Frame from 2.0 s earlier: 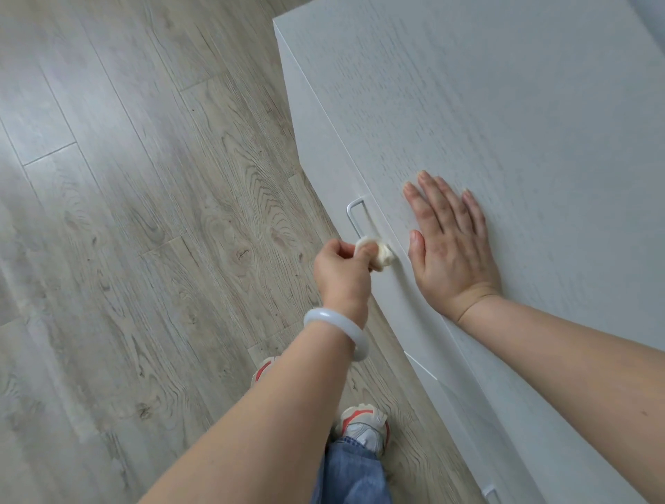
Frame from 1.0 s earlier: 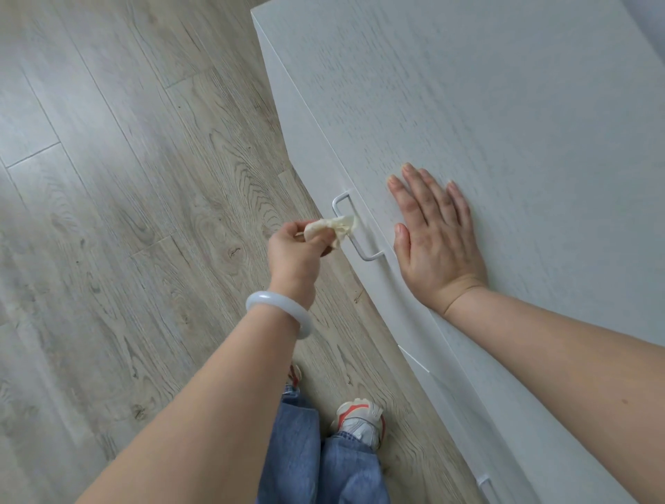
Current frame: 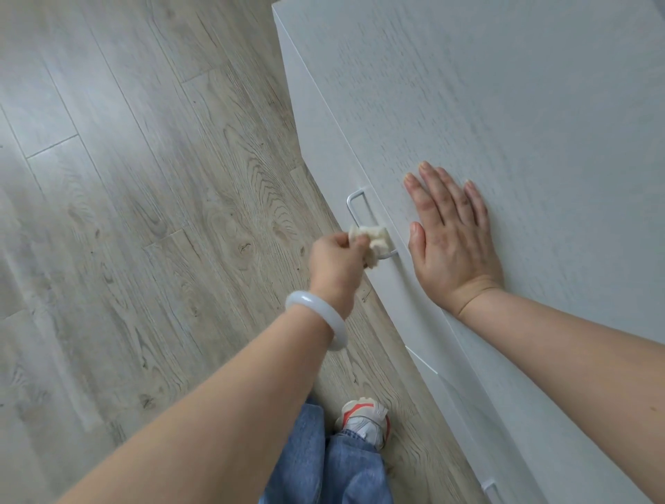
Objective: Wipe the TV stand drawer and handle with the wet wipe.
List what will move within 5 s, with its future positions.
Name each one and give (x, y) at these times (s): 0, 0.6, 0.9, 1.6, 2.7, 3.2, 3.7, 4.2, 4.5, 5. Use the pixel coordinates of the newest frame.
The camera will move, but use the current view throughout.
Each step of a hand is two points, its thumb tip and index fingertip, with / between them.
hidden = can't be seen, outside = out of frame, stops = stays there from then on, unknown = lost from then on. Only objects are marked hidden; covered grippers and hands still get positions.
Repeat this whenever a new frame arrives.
cream-colored wet wipe: (373, 242) (366, 230) (376, 244) (345, 192) (350, 204) (359, 230) (400, 273) (388, 266) (378, 253) (370, 239)
left hand: (365, 237)/(371, 243) (362, 230)/(359, 225) (378, 249)/(375, 245) (327, 201)/(343, 186) (350, 214)/(352, 201) (358, 234)/(353, 232) (400, 278)/(390, 272) (392, 269)/(380, 260) (389, 260)/(377, 252) (375, 240)/(362, 233)

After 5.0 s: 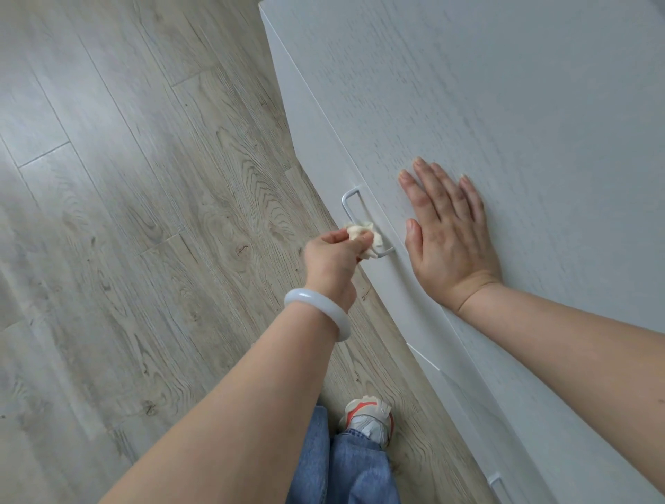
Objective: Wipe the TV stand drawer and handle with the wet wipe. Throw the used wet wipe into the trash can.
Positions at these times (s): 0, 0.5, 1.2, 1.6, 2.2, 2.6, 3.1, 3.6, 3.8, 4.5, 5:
cream-colored wet wipe: (366, 237) (350, 210) (352, 210) (367, 229) (352, 205) (352, 209) (368, 267) (407, 303) (609, 405) hidden hidden
left hand: (371, 238)/(358, 231) (361, 217)/(352, 211) (361, 212)/(351, 206) (371, 224)/(358, 221) (362, 205)/(352, 200) (360, 207)/(349, 206) (382, 285)/(372, 272) (394, 304)/(398, 316) (557, 393)/(580, 400) unknown
right hand: (414, 219)/(410, 171) (415, 218)/(410, 170) (414, 217)/(410, 170) (413, 217)/(409, 170) (417, 218)/(412, 171) (415, 217)/(412, 171) (416, 220)/(411, 176) (430, 300)/(423, 259) (632, 422)/(595, 329) unknown

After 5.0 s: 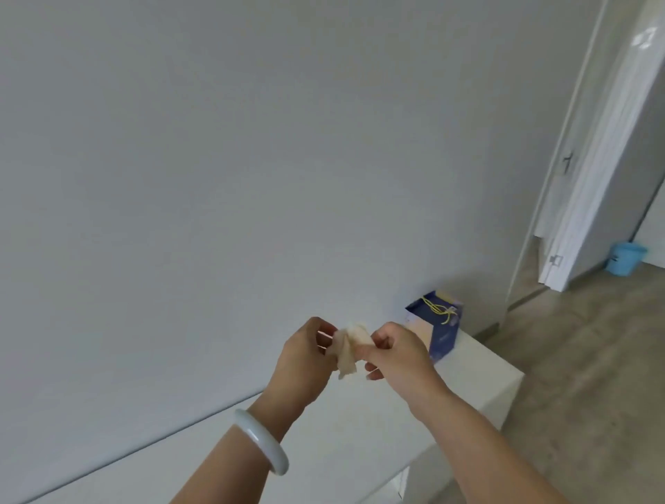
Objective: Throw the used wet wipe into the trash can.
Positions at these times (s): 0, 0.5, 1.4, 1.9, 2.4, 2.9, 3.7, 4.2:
cream-colored wet wipe: (351, 348) (650, 323) outside outside outside outside outside outside
left hand: (340, 346)/(339, 339) (617, 320)/(641, 324) outside outside outside outside outside outside
right hand: (356, 344)/(368, 351) (663, 333)/outside outside outside outside outside outside outside

